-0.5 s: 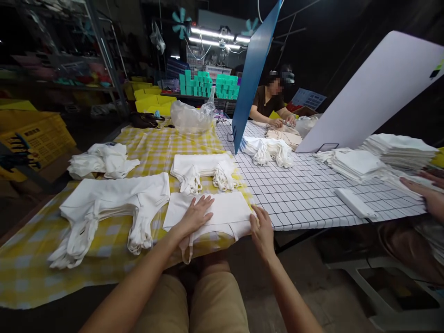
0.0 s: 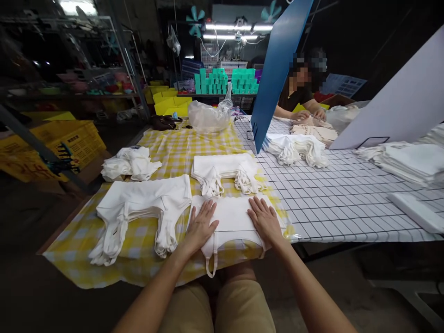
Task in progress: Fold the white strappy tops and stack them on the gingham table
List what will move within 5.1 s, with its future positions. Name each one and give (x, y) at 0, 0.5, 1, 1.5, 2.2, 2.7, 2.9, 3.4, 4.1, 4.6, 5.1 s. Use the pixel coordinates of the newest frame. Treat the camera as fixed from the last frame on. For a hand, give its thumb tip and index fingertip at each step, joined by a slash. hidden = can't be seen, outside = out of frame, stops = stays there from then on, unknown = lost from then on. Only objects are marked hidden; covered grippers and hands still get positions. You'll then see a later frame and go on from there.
left hand: (218, 221)/(219, 205) (215, 206)/(217, 200) (212, 189)/(214, 191) (214, 205)/(222, 195) (206, 229)/(210, 221) (222, 267)/(215, 257) (228, 262)/(223, 267) (211, 209)/(211, 213) (212, 204)/(212, 210) (212, 205)/(213, 210) (213, 211)/(213, 216)
right hand: (250, 210)/(250, 200) (256, 210)/(259, 200) (256, 210)/(258, 200) (256, 209)/(258, 200) (264, 215)/(263, 207) (262, 246)/(262, 237) (265, 246)/(261, 239) (256, 234)/(258, 231) (264, 239)/(258, 236) (264, 217)/(260, 220) (267, 223)/(263, 217)

